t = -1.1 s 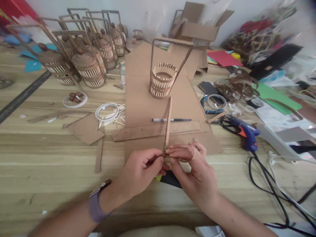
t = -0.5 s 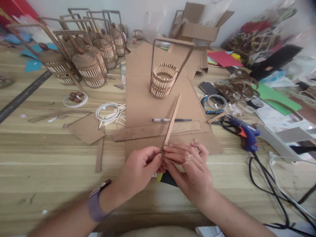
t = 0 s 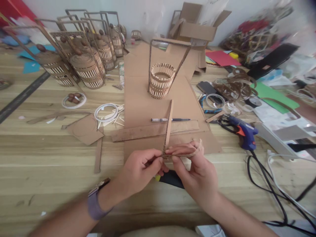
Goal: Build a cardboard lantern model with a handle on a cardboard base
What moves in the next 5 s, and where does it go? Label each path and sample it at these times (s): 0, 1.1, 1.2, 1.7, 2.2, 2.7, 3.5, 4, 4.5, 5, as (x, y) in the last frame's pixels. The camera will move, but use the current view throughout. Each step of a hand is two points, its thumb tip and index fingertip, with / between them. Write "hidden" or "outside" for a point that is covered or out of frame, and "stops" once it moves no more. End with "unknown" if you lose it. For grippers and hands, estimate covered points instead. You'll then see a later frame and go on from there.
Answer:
partly braided cardboard strips: (165, 153) (158, 151) (159, 152) (161, 153) (160, 150) (159, 150) (159, 152) stops
left hand: (163, 160)/(165, 170) (162, 158)/(157, 162) (161, 159)/(158, 164) (164, 157)/(161, 164) (159, 159)/(158, 163) (156, 158)/(156, 162) (150, 157)/(153, 166) (155, 157)/(156, 162) (156, 157)/(156, 151) (162, 159)/(164, 167)
right hand: (175, 153)/(173, 157) (162, 158)/(162, 162) (164, 157)/(162, 161) (168, 154)/(165, 157) (165, 155)/(162, 156) (165, 154)/(163, 152) (163, 156)/(166, 152) (164, 154)/(167, 151) (166, 155)/(168, 152) (160, 160)/(159, 159)

